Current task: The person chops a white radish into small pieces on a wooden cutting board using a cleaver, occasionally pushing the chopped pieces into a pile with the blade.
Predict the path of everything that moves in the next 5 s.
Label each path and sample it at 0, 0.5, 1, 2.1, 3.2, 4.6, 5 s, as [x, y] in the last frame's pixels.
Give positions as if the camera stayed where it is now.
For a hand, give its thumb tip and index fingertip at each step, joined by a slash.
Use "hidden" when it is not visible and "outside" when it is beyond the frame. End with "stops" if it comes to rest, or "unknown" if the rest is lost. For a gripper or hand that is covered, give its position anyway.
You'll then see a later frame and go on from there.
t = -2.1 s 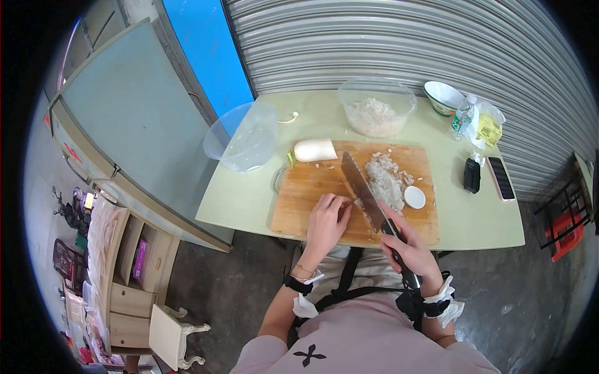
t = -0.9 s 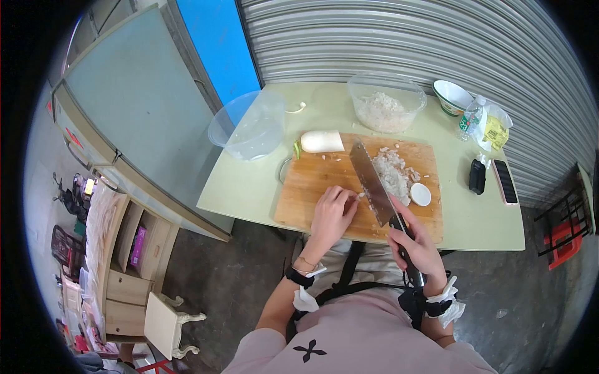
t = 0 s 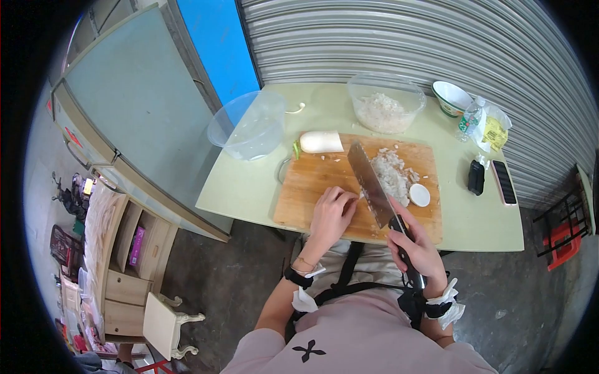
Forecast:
steel cleaver with black handle: [376, 194] [380, 191] [383, 190] [378, 193] [377, 194] [392, 186] [388, 192]
left hand: [355, 203]/[354, 197] [357, 200]/[355, 191] [364, 192]/[361, 185] [358, 206]/[357, 200] [364, 211]/[363, 203] stops
right hand: [389, 235]/[388, 198] [395, 233]/[394, 196] [395, 234]/[397, 195] [391, 235]/[391, 196] [388, 230]/[388, 196] [402, 227]/[404, 192] [398, 225]/[399, 192]

